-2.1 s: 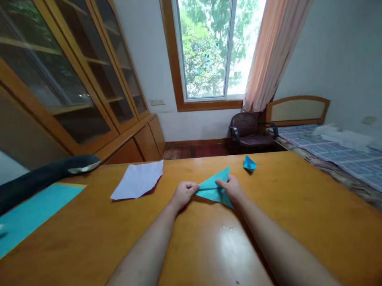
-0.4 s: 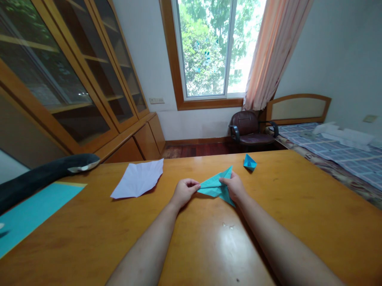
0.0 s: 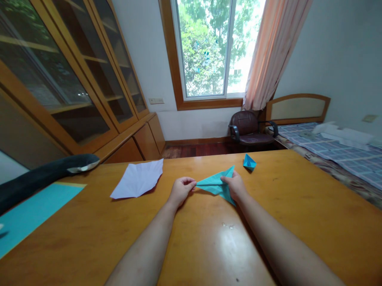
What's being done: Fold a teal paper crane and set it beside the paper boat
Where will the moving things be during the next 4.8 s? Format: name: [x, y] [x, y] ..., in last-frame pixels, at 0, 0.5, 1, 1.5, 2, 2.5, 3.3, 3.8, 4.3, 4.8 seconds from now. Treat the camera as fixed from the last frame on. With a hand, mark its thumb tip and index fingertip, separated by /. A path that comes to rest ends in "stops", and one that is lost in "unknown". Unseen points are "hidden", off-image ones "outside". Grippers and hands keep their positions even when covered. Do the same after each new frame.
teal origami paper (crane in progress): [217, 184] [215, 187] [210, 199] [209, 201] [215, 197] [221, 189] [212, 193] [214, 196] [213, 199] [208, 196]
left hand: [198, 183]/[196, 184] [198, 186]/[197, 183] [206, 201]/[199, 194] [207, 204]/[203, 192] [203, 202]/[200, 191] [195, 190]/[188, 184] [202, 197]/[204, 181] [205, 206]/[210, 192] [206, 217]/[213, 194] [207, 203]/[206, 191]
right hand: [220, 178]/[224, 175] [218, 180]/[221, 177] [210, 192]/[211, 187] [208, 195]/[209, 190] [213, 189]/[216, 185] [221, 182]/[224, 178] [214, 184]/[215, 182] [216, 184]/[216, 182] [214, 188]/[211, 186] [216, 190]/[216, 185]

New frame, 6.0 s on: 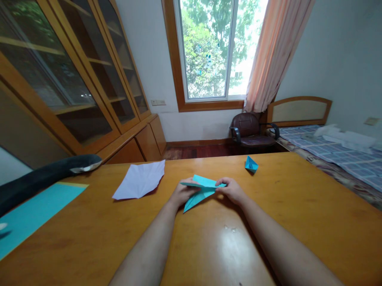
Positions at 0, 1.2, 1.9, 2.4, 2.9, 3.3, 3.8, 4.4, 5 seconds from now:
left hand: [202, 190]/[201, 188] [201, 183]/[198, 180] [198, 180]/[194, 177] [196, 179]/[191, 176] [197, 178]/[191, 175] [201, 179]/[194, 176] [205, 182]/[195, 174] stops
right hand: [216, 191]/[216, 187] [216, 180]/[222, 182] [219, 178]/[221, 179] [220, 177]/[223, 177] [215, 179]/[218, 176] [208, 186]/[209, 180] [208, 185]/[210, 180] [221, 175]/[226, 173] [219, 176]/[223, 174]

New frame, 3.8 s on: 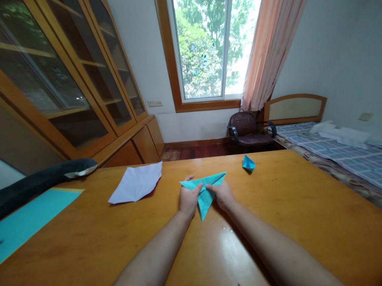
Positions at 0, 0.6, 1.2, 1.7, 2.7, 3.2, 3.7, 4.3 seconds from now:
teal origami paper (crane in progress): [204, 191] [205, 192] [204, 192] [204, 191] [202, 190] [216, 179] [214, 178] [207, 188]
left hand: [202, 183]/[193, 175] [202, 185]/[193, 176] [201, 183]/[192, 176] [202, 184]/[194, 176] [199, 182]/[191, 175] [198, 180]/[191, 174] [208, 194]/[207, 179] [205, 190]/[203, 178]
right hand: [205, 186]/[207, 181] [218, 176]/[223, 173] [216, 177]/[220, 174] [208, 184]/[211, 178] [212, 181]/[211, 179] [221, 174]/[221, 177] [215, 180]/[214, 177] [211, 192]/[205, 185]

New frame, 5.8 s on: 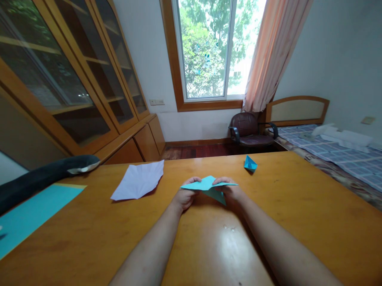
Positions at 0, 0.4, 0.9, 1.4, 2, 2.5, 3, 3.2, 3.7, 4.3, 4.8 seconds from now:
teal origami paper (crane in progress): [209, 188] [213, 184] [214, 185] [217, 184] stops
left hand: [203, 190]/[201, 182] [201, 189]/[196, 183] [201, 188]/[200, 184] [200, 183]/[201, 188] [200, 184]/[198, 189] [201, 183]/[198, 189] [201, 184]/[197, 189] [201, 184]/[197, 188] [201, 183]/[198, 185] [200, 181]/[199, 185] [197, 177]/[196, 177]
right hand: [215, 188]/[214, 185] [218, 183]/[216, 178] [219, 185]/[220, 183] [220, 180]/[219, 180] [221, 180]/[219, 180] [221, 178]/[221, 179] [221, 176]/[222, 176] stops

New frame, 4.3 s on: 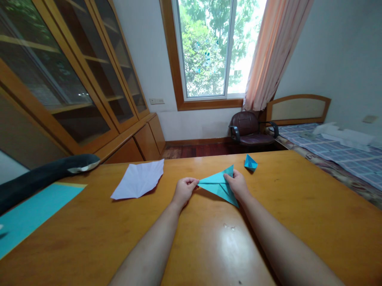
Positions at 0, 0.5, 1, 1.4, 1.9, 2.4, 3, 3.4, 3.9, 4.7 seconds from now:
teal origami paper (crane in progress): [219, 184] [218, 185] [215, 185] [211, 187] [207, 189] [206, 190] [205, 189] [205, 189] [206, 190] [210, 188]
left hand: [201, 180]/[200, 184] [197, 176]/[197, 176] [199, 177]/[189, 167] [207, 183]/[206, 178] [204, 182]/[201, 178] [203, 182]/[193, 171] [199, 178]/[184, 169] [204, 181]/[194, 174] [198, 177]/[186, 169] [191, 176]/[186, 168]
right hand: [223, 174]/[224, 175] [223, 174]/[224, 175] [221, 175]/[222, 177] [217, 177]/[217, 178] [213, 179]/[214, 180] [212, 180]/[212, 180] [213, 180]/[213, 180] [209, 184]/[215, 181] [210, 184]/[215, 178] [215, 178]/[216, 175]

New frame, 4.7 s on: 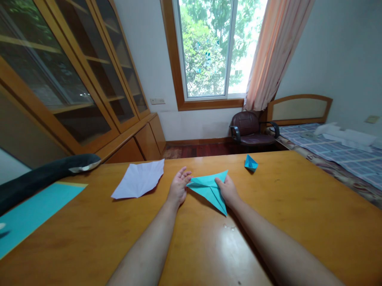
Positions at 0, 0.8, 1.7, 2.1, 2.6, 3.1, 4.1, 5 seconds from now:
teal origami paper (crane in progress): [210, 188] [210, 197] [200, 192] stops
left hand: [191, 176]/[186, 168] [207, 197]/[207, 182] [200, 191]/[198, 184] [199, 191]/[196, 184] [201, 189]/[200, 187] [199, 181]/[198, 183] [196, 183]/[195, 179] [196, 179]/[192, 175]
right hand: [215, 178]/[216, 175] [215, 181]/[212, 183] [221, 193]/[219, 185] [217, 190]/[217, 184] [219, 189]/[217, 186] [216, 184]/[218, 185] [216, 181]/[220, 182] [215, 181]/[219, 182]

